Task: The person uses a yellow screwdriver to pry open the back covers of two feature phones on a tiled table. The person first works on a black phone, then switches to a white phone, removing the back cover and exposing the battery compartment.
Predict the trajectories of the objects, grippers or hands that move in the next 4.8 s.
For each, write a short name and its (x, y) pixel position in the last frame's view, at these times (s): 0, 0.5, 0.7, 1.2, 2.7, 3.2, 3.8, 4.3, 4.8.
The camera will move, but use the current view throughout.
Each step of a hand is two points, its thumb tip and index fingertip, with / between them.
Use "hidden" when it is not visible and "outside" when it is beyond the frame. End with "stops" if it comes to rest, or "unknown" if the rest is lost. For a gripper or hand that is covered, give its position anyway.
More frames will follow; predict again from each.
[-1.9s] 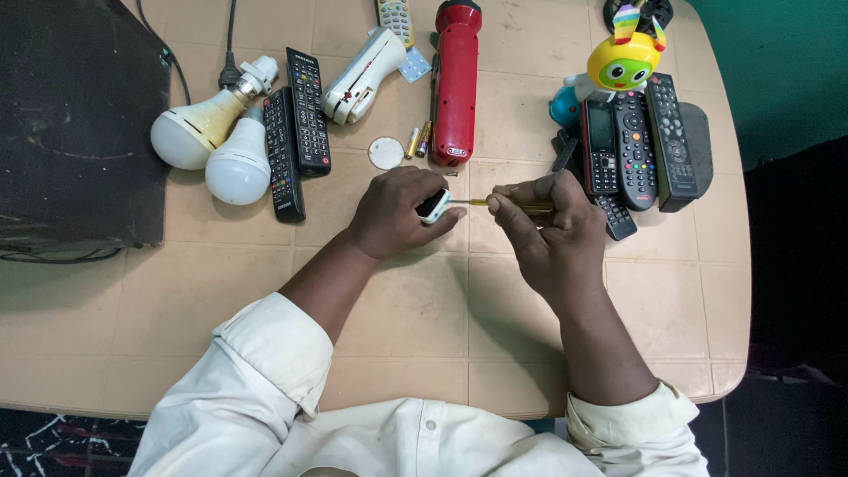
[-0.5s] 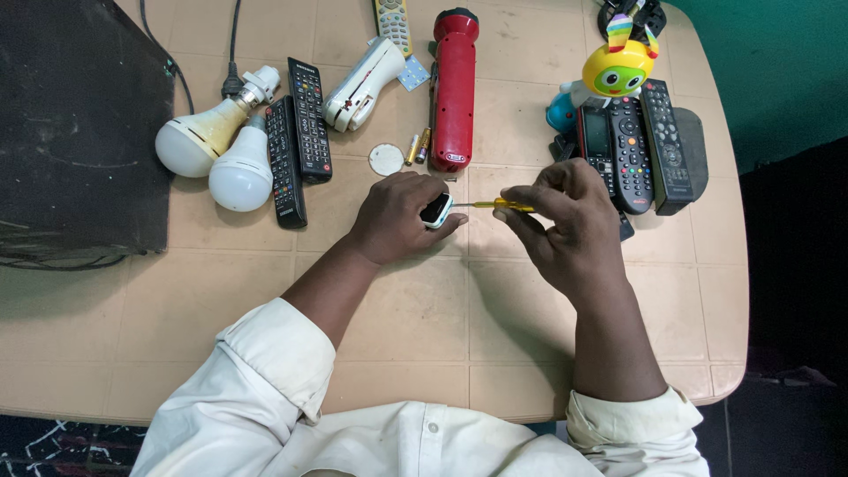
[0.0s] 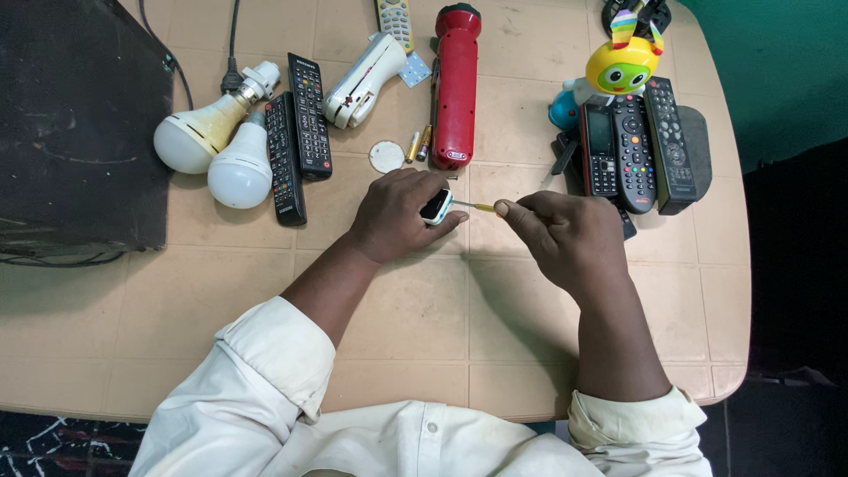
yellow screwdriver: (496, 208) (504, 207) (499, 213) (498, 194) (487, 176) (489, 173) (514, 165) (481, 177) (555, 158)
blue feature phone body: (432, 205) (431, 199) (430, 198) (435, 198) (448, 212) (429, 204) (423, 198) (432, 220) (435, 207)
white phone back cover: (440, 212) (439, 206) (438, 205) (444, 204) (454, 215) (466, 226) (469, 201) (441, 209) (494, 179)
left hand: (467, 218)/(448, 185) (468, 214)/(446, 175) (466, 213)/(436, 176) (470, 216)/(436, 175) (462, 208)/(468, 186) (447, 186)/(459, 178) (423, 159)/(459, 165) (452, 186)/(471, 181) (438, 170)/(464, 165)
right hand: (501, 207)/(518, 211) (501, 219)/(507, 198) (497, 218)/(495, 214) (480, 205)/(491, 183) (473, 189)/(477, 185) (476, 177)/(462, 183) (499, 170)/(489, 173) (468, 185)/(465, 187) (520, 171)/(528, 169)

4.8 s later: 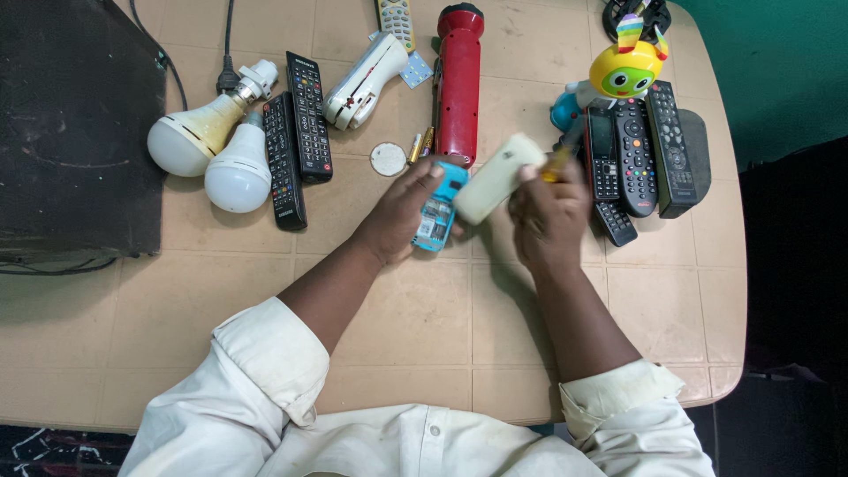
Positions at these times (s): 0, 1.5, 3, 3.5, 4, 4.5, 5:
yellow screwdriver: (559, 159) (470, 211) (491, 232) (480, 235) (478, 236) (481, 242) (490, 238)
blue feature phone body: (439, 207) (412, 181) (424, 192) stops
white phone back cover: (498, 179) (442, 204) (460, 215) (467, 206) stops
left hand: (442, 169)/(467, 165) (378, 139)/(429, 142) (422, 160)/(434, 139) (399, 147)/(440, 144) stops
right hand: (523, 172)/(532, 169) (478, 234)/(468, 182) (469, 229)/(465, 194) (460, 228)/(466, 220) (458, 228)/(462, 223) (458, 236)/(461, 231) (466, 228)/(473, 230)

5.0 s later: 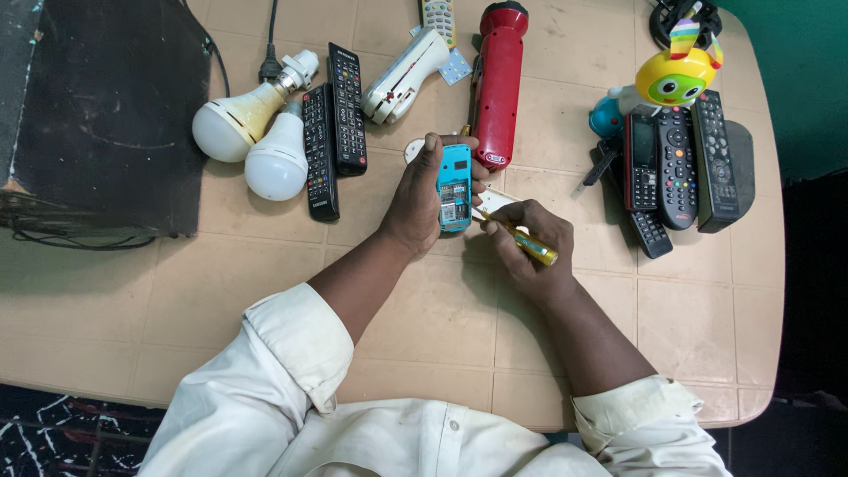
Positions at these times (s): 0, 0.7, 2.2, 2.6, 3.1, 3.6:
yellow screwdriver: (518, 237) (500, 239) (552, 206) (547, 200) (553, 207) (543, 206)
white phone back cover: (501, 205) (501, 205) (507, 189) (505, 200) stops
left hand: (428, 135)/(475, 142) (426, 137)/(475, 145) (481, 177)/(477, 166) stops
right hand: (494, 225)/(501, 228) (477, 235)/(480, 222) (527, 194)/(524, 164) (526, 192)/(528, 182) (528, 195)/(531, 187) (519, 195)/(522, 184)

